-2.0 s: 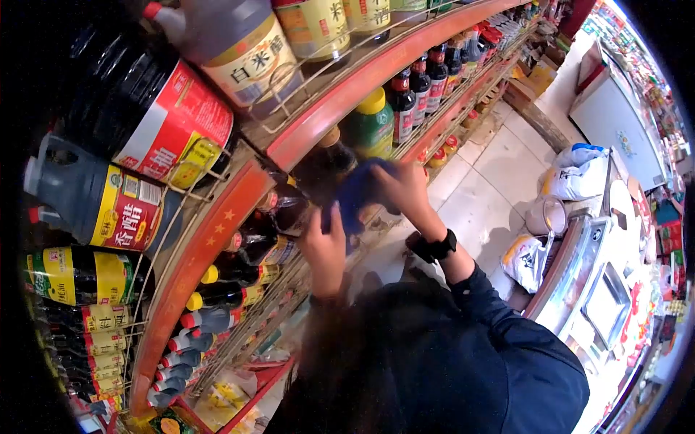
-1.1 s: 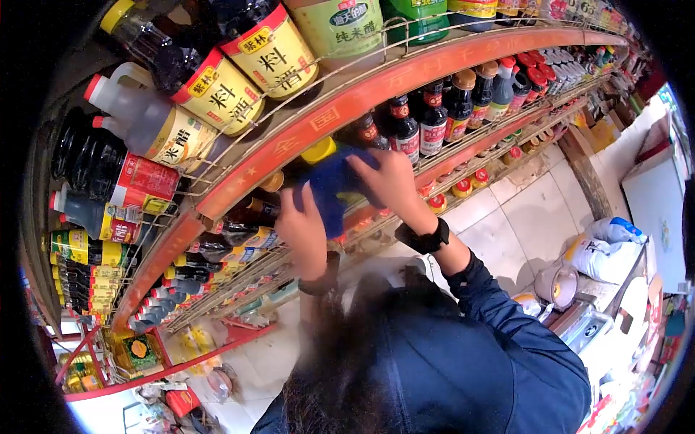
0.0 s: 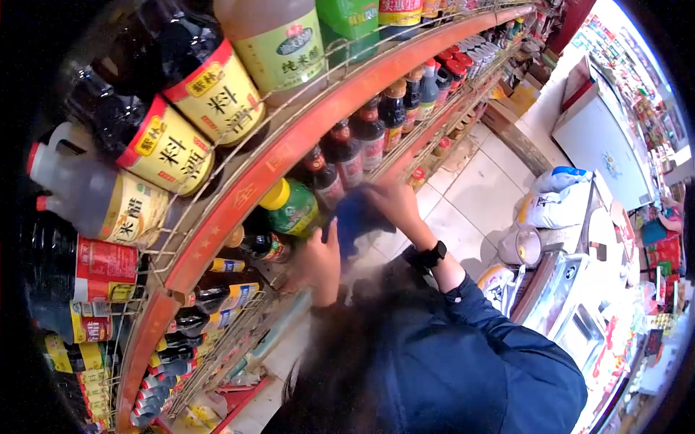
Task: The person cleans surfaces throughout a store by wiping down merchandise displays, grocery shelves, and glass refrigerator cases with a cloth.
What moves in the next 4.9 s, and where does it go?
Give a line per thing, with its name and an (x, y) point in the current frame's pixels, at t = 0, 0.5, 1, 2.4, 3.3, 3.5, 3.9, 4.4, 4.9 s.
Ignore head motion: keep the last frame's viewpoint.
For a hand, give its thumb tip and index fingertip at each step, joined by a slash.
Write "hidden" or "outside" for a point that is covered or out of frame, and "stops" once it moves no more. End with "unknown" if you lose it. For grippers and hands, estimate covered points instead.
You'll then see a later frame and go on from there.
blue cleaning cloth: (354, 215) (377, 155) (400, 121) (431, 103) (436, 99) (434, 107) (479, 123) (499, 72) (467, 59)
left hand: (335, 220)/(323, 241) (358, 163)/(346, 185) (382, 127)/(373, 144) (430, 119)/(420, 130) (432, 109)/(424, 118) (435, 108)/(423, 119) (473, 128)/(460, 131) (485, 80)/(487, 69) (460, 71)/(462, 60)
right hand: (366, 193)/(377, 195) (390, 134)/(397, 136) (413, 103)/(416, 107) (438, 87)/(440, 92) (441, 84)/(445, 90) (438, 91)/(440, 95) (483, 107)/(480, 109) (512, 76)/(504, 65) (471, 61)/(463, 50)

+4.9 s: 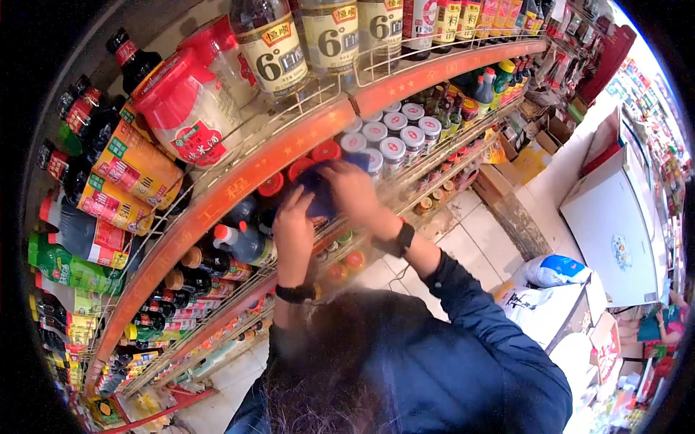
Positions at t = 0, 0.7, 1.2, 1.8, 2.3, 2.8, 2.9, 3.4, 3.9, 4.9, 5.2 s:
blue cleaning cloth: (323, 186) (321, 171) (343, 186) (348, 272) (285, 421) outside outside outside outside outside outside
left hand: (297, 215)/(310, 192) (306, 197)/(312, 176) (342, 231)/(350, 208) (351, 314)/(343, 297) (306, 420)/(292, 420) outside outside outside outside outside unknown
right hand: (334, 185)/(321, 168) (321, 162)/(308, 147) (359, 191)/(341, 176) (370, 240)/(341, 245) (279, 420)/(265, 425) outside outside outside outside outside unknown

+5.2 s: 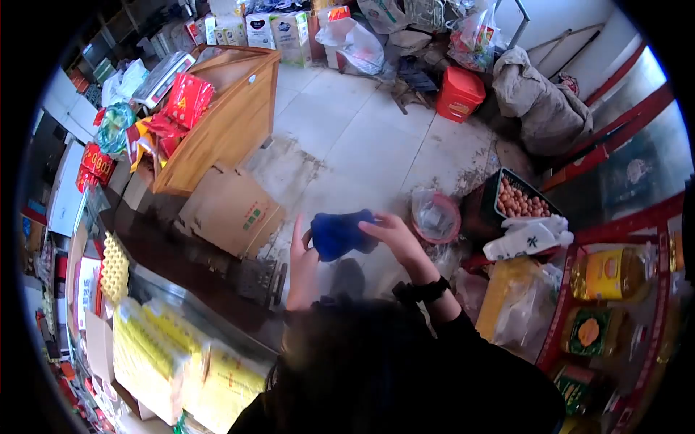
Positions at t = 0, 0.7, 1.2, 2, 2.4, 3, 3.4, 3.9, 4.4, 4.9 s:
blue cleaning cloth: (341, 233) (392, 79) (337, 35) (299, 7) (255, 10) (226, 9) (199, 18) (172, 37) (143, 57) (118, 83)
left hand: (322, 240)/(302, 212) (377, 88)/(369, 87) (323, 43)/(313, 44) (294, 10)/(289, 8) (253, 13)/(249, 13) (219, 11)/(218, 12) (197, 20)/(196, 21) (168, 41)/(166, 42) (140, 57)/(139, 58) (120, 82)/(119, 84)
right hand: (362, 222)/(358, 218) (398, 68)/(397, 69) (343, 24)/(344, 27) (304, 5)/(308, 6) (259, 7)/(260, 9) (231, 7)/(231, 8) (201, 15)/(201, 17) (173, 35)/(172, 38) (146, 57)/(145, 59) (118, 81)/(116, 85)

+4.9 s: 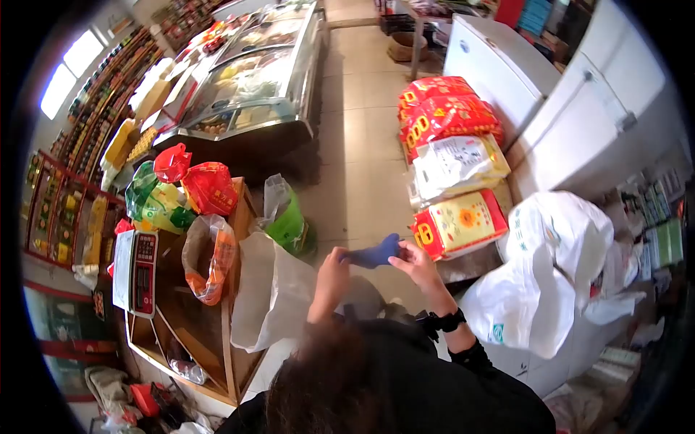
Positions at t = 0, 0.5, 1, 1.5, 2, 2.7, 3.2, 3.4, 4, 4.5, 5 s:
blue cleaning cloth: (372, 255) (324, 153) (344, 86) (327, 57) (301, 43) (279, 49) (270, 66) (268, 70) (241, 88) (250, 92) (244, 101)
left hand: (348, 261)/(347, 255) (306, 149)/(308, 141) (332, 77)/(338, 68) (318, 52)/(322, 45) (292, 46)/(294, 43) (280, 63)/(276, 64) (262, 78)/(255, 80) (265, 80)/(253, 82) (249, 91)/(238, 94) (266, 91)/(254, 96) (261, 96)/(253, 103)
right hand: (390, 259)/(392, 246) (341, 162)/(338, 159) (350, 82)/(345, 74) (334, 58)/(330, 59) (307, 37)/(306, 41) (276, 36)/(274, 38) (269, 57)/(265, 59) (266, 63)/(259, 62) (245, 86)/(233, 84) (254, 91)/(241, 92) (247, 99)/(235, 101)

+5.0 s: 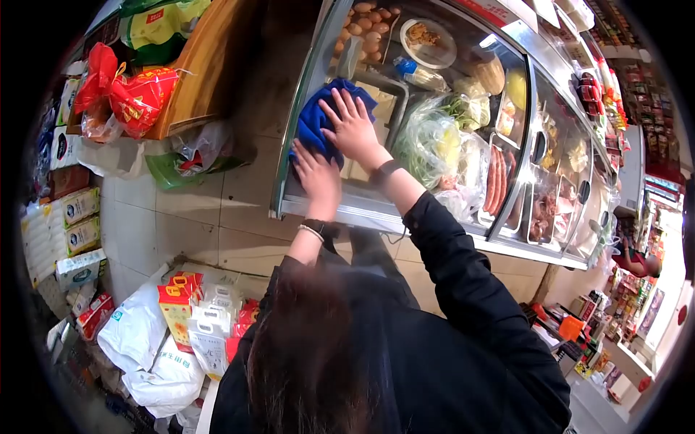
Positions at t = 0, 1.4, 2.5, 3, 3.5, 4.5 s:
blue cleaning cloth: (324, 122) (345, 18) (347, 16) (296, 173) (343, 173) (472, 171)
left hand: (331, 159)/(309, 143) (330, 6)/(314, 13) outside/(324, 10) (272, 177)/(272, 172) (330, 197)/(315, 185) (438, 202)/(457, 172)
right hand: (321, 131)/(320, 100) (314, 12)/outside outside (279, 175)/(281, 144) (334, 179)/(349, 147) (466, 173)/(488, 151)

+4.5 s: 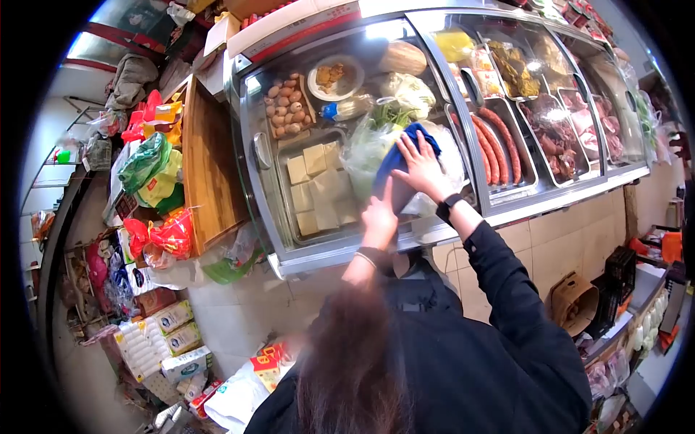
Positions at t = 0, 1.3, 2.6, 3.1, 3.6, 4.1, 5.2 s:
blue cleaning cloth: (401, 166) (359, 119) (384, 55) (378, 39) (272, 81) (276, 108) (409, 169)
left hand: (389, 213)/(387, 177) (364, 156)/(352, 133) unknown
right hand: (395, 173)/(401, 139) (354, 120)/(360, 86) (384, 51)/(401, 34) (376, 33)/(392, 21) (268, 80)/(278, 61) (271, 108)/(271, 89) (409, 164)/(423, 133)

